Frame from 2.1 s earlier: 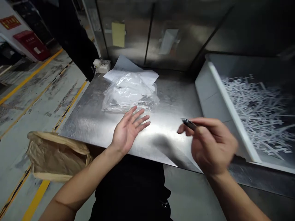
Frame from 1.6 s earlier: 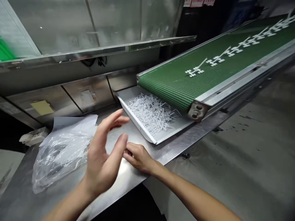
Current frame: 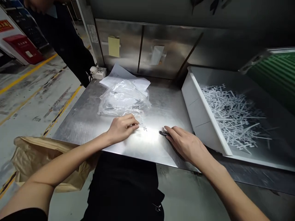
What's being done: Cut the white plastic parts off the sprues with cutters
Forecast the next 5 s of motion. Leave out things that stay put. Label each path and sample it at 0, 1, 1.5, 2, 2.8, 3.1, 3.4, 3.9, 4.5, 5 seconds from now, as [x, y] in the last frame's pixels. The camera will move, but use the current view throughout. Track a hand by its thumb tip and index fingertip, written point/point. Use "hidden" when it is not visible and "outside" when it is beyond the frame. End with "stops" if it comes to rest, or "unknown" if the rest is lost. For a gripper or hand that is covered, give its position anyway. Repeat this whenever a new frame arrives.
small metal cutters: [164, 133] [145, 118] [144, 118] [144, 117] [143, 119] [142, 120] [143, 121] [143, 121] [143, 119] [146, 116]
white plastic sprue: [143, 126] [140, 124] [141, 125] [140, 122] [140, 124] [139, 123] [139, 124] [139, 124] [141, 125] [138, 119]
left hand: [138, 125]/[139, 127] [136, 123]/[138, 126] [136, 123]/[136, 127] [137, 123]/[138, 123] [136, 122]/[138, 123] [136, 122]/[137, 123] [134, 122]/[137, 123] [134, 122]/[137, 123] [135, 122]/[138, 123] [134, 120]/[136, 121]
right hand: [167, 135]/[164, 130] [148, 120]/[146, 116] [146, 120]/[144, 116] [146, 117]/[144, 118] [145, 122]/[143, 118] [144, 123]/[143, 120] [145, 123]/[142, 121] [145, 123]/[142, 121] [144, 121]/[142, 121] [148, 117]/[146, 117]

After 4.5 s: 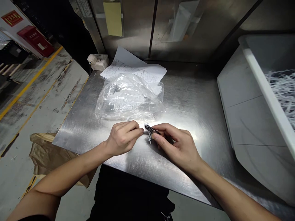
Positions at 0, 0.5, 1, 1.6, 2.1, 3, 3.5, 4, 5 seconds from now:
small metal cutters: [150, 129] [156, 124] [157, 127] [156, 127] [155, 125] [154, 131] [155, 128] [155, 125] [156, 124]
white plastic sprue: [148, 134] [145, 125] [146, 125] [146, 126] [145, 124] [146, 125] [145, 125] [149, 130] [150, 130]
left hand: [140, 131]/[144, 132] [139, 128]/[141, 130] [138, 125]/[143, 124] [138, 127]/[141, 129] [139, 124]/[141, 125] [139, 126]/[141, 127] [139, 126]/[142, 128] [142, 132]/[146, 133] [144, 134]/[146, 133]
right hand: [152, 133]/[150, 131] [158, 127]/[155, 124] [160, 129]/[156, 127] [160, 130]/[156, 128] [159, 127]/[155, 126] [158, 132]/[153, 130] [158, 129]/[154, 129] [159, 128]/[155, 124] [160, 126]/[156, 124]

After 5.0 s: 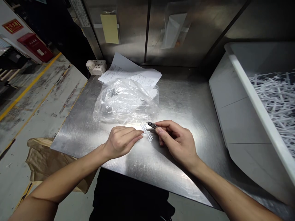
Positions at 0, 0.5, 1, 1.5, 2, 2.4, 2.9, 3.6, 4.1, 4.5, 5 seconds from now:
small metal cutters: [153, 125] [150, 130] [149, 131] [150, 128] [151, 127] [151, 129] [152, 129] [151, 128] [151, 129] [155, 125] [149, 131]
white plastic sprue: [147, 132] [148, 135] [146, 135] [147, 133] [142, 128] [142, 128] [143, 128] [143, 129] [143, 129] [142, 126] [141, 127]
left hand: [141, 135]/[143, 135] [141, 135]/[143, 134] [141, 136]/[143, 135] [140, 135]/[143, 134] [134, 129]/[136, 136] [135, 129]/[136, 135] [134, 129]/[138, 134] [134, 129]/[137, 135] [134, 129]/[137, 135] [133, 126]/[136, 129] [134, 127]/[138, 129]
right hand: [156, 127]/[152, 126] [153, 132]/[150, 128] [152, 133]/[150, 129] [153, 130]/[150, 128] [156, 129]/[152, 126] [155, 130]/[151, 127] [157, 130]/[153, 127] [155, 130]/[152, 127] [155, 131]/[152, 128] [158, 126]/[155, 125] [154, 133]/[151, 130]

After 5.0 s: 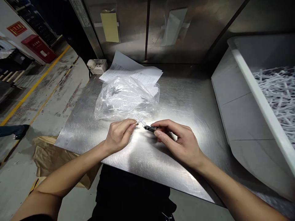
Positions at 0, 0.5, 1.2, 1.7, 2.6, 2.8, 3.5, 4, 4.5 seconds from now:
small metal cutters: [150, 128] [150, 128] [150, 130] [149, 129] [163, 115] [163, 116] [156, 112] [154, 110] [153, 113]
white plastic sprue: [142, 124] [141, 123] [143, 124] [142, 124] [132, 137] [82, 140] hidden hidden hidden
left hand: [135, 124]/[138, 126] [134, 124]/[138, 126] [135, 125]/[138, 127] [135, 125]/[139, 126] [125, 138]/[127, 137] [73, 148]/[76, 144] unknown
right hand: [154, 130]/[152, 127] [153, 129]/[150, 126] [153, 133]/[148, 130] [151, 131]/[147, 133] [164, 120]/[162, 118] [162, 121]/[161, 118] [156, 116]/[154, 114] [151, 113]/[151, 106] [150, 116]/[150, 110]

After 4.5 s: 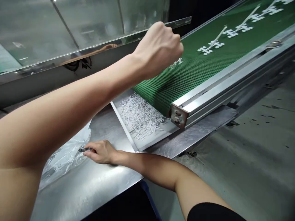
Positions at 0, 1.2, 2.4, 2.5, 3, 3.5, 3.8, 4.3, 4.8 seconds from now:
small metal cutters: [85, 150] [91, 155] [89, 157] [90, 156] [89, 157] [87, 160] [87, 160] [87, 161] [89, 157]
right hand: [83, 154]/[84, 149] [92, 156]/[92, 156] [90, 158]/[90, 158] [90, 157]/[91, 159] [89, 158]/[90, 159] [88, 161]/[88, 161] [88, 161]/[88, 160] [87, 161]/[87, 162] [88, 158]/[91, 161]

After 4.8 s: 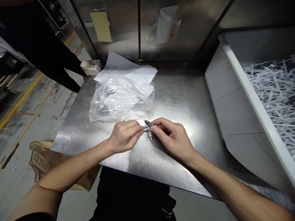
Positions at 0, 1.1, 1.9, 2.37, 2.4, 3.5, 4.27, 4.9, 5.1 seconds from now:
small metal cutters: [149, 124] [152, 125] [151, 125] [151, 123] [151, 123] [150, 127] [154, 120] [151, 123] [151, 123]
white plastic sprue: [149, 130] [143, 125] [143, 125] [144, 123] [144, 123] [144, 122] [146, 127] [148, 130] [148, 130]
left hand: [142, 130]/[145, 131] [136, 123]/[138, 129] [136, 123]/[138, 130] [136, 122]/[139, 127] [136, 122]/[139, 126] [136, 123]/[141, 123] [140, 128]/[142, 132] [140, 131]/[143, 135] [139, 131]/[143, 136]
right hand: [150, 126]/[149, 129] [154, 126]/[151, 126] [154, 127]/[151, 125] [153, 125]/[150, 126] [153, 125]/[151, 126] [152, 129]/[149, 129] [156, 123]/[154, 124] [154, 125]/[151, 125] [154, 126]/[151, 126]

